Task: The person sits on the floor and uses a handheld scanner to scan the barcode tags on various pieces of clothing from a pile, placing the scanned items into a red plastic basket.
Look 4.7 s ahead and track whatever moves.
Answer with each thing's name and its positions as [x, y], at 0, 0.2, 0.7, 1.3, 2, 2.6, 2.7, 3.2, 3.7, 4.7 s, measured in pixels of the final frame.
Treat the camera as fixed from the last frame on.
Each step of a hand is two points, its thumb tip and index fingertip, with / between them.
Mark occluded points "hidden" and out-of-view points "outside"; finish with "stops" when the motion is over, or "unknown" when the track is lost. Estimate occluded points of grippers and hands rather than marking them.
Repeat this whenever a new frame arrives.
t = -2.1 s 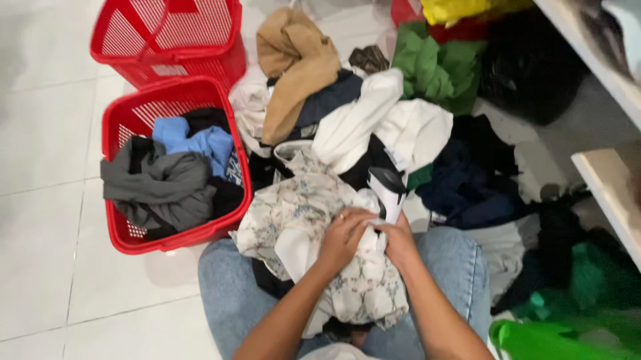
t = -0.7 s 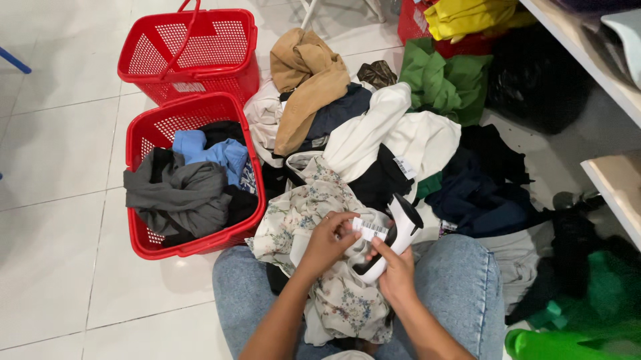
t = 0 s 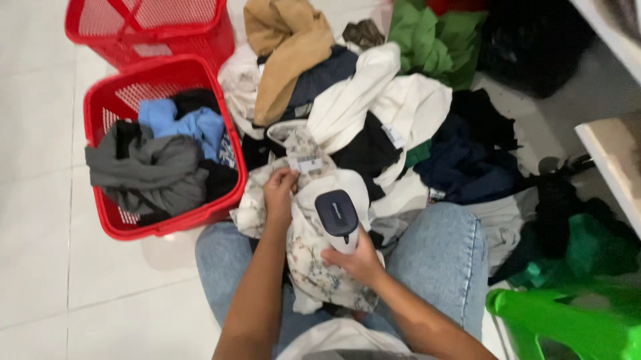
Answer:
white and navy barcode scanner: [339, 218] [333, 221] [335, 226] [338, 225] [340, 224] [346, 221] [365, 213] [399, 202] [385, 206] [379, 207]
white floral garment: [306, 232] [302, 233] [302, 235] [304, 234] [305, 232] [307, 232] [311, 235] [315, 240] [214, 213] [185, 148]
left hand: [296, 169]/[296, 169] [300, 177]/[300, 173] [303, 178]/[301, 174] [305, 177]/[303, 174] [304, 178]/[302, 174] [304, 178]/[303, 173] [333, 217]/[314, 180] [313, 230]/[299, 216] [97, 162]/[112, 161] [254, 222]/[262, 190]
right hand: [323, 260]/[334, 233] [317, 262]/[329, 235] [319, 260]/[335, 229] [321, 258]/[338, 227] [322, 257]/[340, 227] [325, 252]/[347, 221] [342, 237]/[359, 219] [389, 208]/[391, 214] [374, 212]/[376, 214] [370, 210]/[374, 216]

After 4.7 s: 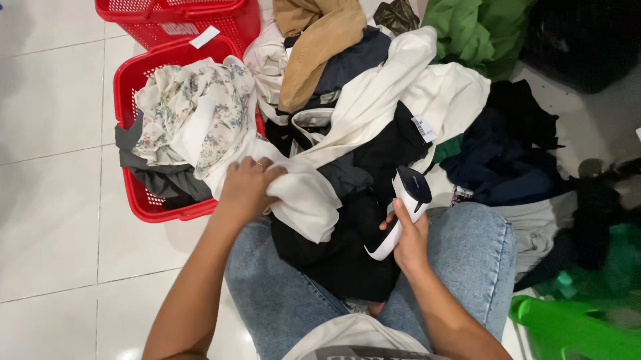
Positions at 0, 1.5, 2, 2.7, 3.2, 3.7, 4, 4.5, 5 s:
white and navy barcode scanner: [407, 200] [406, 199] [433, 201] [418, 204] [412, 205] [425, 205] [417, 206] [408, 205] [405, 208]
white floral garment: [215, 130] [230, 114] [230, 114] [211, 123] [201, 103] [208, 116] stops
long cream-white garment: [371, 95] [382, 91] [413, 130] [379, 122] [379, 122] [389, 108] [357, 95] [374, 117] [374, 117]
black buttoned garment: [391, 150] [391, 150] [391, 150] [391, 150] [391, 150] [391, 150] [391, 150] [391, 150] [379, 174]
left hand: [278, 207]/[287, 175] [353, 191]/[337, 162] [404, 285]/[381, 282] [266, 185]/[267, 182] [258, 148]/[230, 123] [387, 149]/[379, 128] [333, 128]/[318, 110] [380, 197]/[371, 196] [411, 179]/[408, 161]
right hand: [397, 203]/[400, 209] [395, 202]/[399, 208] [427, 197]/[423, 205] [415, 194]/[410, 206] [409, 195]/[405, 206] [420, 195]/[413, 209] [412, 197]/[408, 210] [403, 196]/[401, 208] [400, 196]/[398, 208]

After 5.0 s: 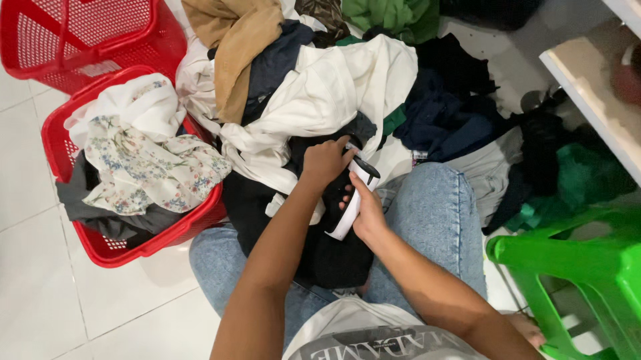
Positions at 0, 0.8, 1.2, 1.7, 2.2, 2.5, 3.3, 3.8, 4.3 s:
white and navy barcode scanner: [359, 185] [378, 167] [368, 188] [356, 212] [393, 198] [355, 233] [345, 191] [348, 189] [349, 196]
black buttoned garment: [320, 160] [315, 177] [328, 187] [328, 173] [297, 179] [300, 176] [331, 173] [340, 179] [334, 176]
left hand: [358, 156]/[352, 140] [314, 134]/[318, 136] [391, 267]/[391, 264] [248, 145]/[248, 148] [281, 160]/[280, 152] [285, 169]/[287, 156] [295, 195]/[304, 182] [308, 184]/[312, 171] [301, 182]/[307, 167]
right hand: [349, 175]/[353, 187] [364, 168]/[367, 172] [375, 178]/[376, 182] [398, 174]/[406, 179] [402, 216]/[384, 208] [351, 268]/[352, 247] [336, 221]/[346, 190] [339, 214]/[350, 184] [340, 221]/[345, 195]

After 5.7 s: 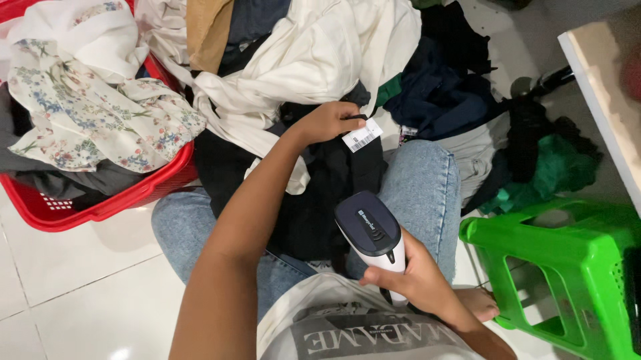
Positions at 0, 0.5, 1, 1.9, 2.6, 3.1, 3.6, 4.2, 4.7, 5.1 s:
white and navy barcode scanner: [372, 232] [383, 238] [392, 229] [410, 221] [378, 164] [352, 193] [379, 173] [385, 165] [381, 167] [378, 170]
black buttoned garment: [346, 170] [354, 144] [353, 146] [345, 143] [311, 163] [319, 166] [46, 84] [90, 115] [104, 125] [86, 125]
left hand: [370, 128]/[356, 133] [341, 122]/[329, 120] [348, 124]/[341, 120] [329, 117]/[321, 113] [273, 204]/[274, 179] [336, 233]/[339, 188] outside [161, 93]/[129, 64] [271, 178]/[247, 143] [199, 169]/[205, 142]
right hand: [365, 278]/[367, 236] [374, 298]/[376, 250] [376, 283]/[383, 268] [399, 268]/[394, 252] [371, 185]/[372, 173] [366, 221]/[344, 203] [395, 174]/[371, 170] [402, 164]/[379, 160] [399, 161]/[375, 159] [392, 163]/[371, 162]

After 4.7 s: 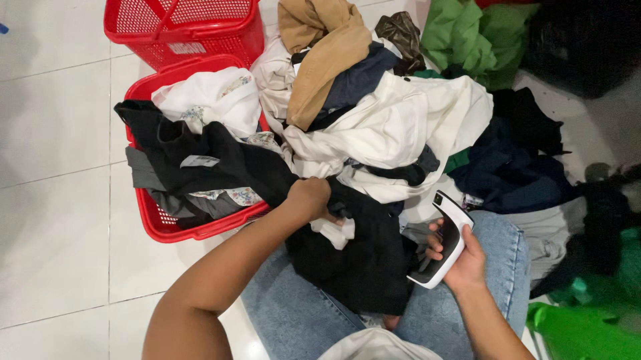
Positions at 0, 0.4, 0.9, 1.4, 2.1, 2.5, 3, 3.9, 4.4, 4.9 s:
white and navy barcode scanner: [448, 235] [443, 237] [438, 239] [433, 242] [448, 238] [456, 234] stops
long cream-white garment: [371, 132] [371, 132] [371, 132] [371, 132] [387, 159] [397, 204] [428, 211] stops
black buttoned garment: [210, 162] [218, 162] [249, 154] [279, 147] [231, 170] stops
dark grey garment with gold band: [413, 168] [413, 168] [413, 168] [413, 168] [413, 168] [413, 168] [403, 163] [393, 149] [300, 151] [350, 188]
left hand: [337, 227]/[321, 192] [290, 213]/[298, 191] unknown
right hand: [468, 232]/[441, 226] [459, 233]/[436, 228] [449, 229]/[431, 227] [443, 229]/[426, 228] [467, 233]/[442, 229] [482, 235]/[451, 226] [476, 236]/[448, 226] [479, 235]/[450, 225] stops

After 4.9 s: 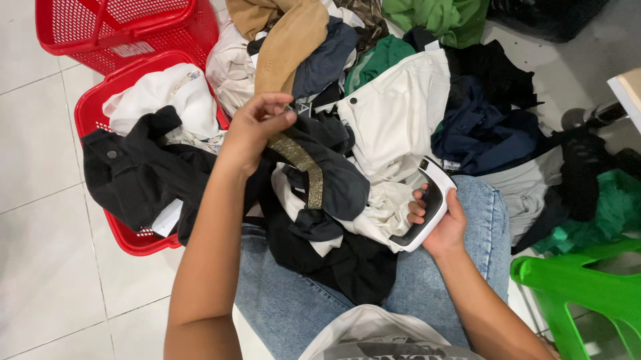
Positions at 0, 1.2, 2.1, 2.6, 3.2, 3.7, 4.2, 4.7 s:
white and navy barcode scanner: [430, 200] [427, 200] [424, 203] [432, 181] [420, 183] [403, 186] [422, 201] [377, 248]
dark grey garment with gold band: [320, 170] [332, 172] [330, 158] [344, 164] [339, 162] stops
right hand: [454, 195]/[425, 192] [451, 197]/[423, 195] [438, 203]/[416, 193] [421, 215]/[406, 198] [396, 227]/[410, 202] [383, 221]/[397, 204] [409, 240]/[406, 216] [373, 312]/[374, 260]

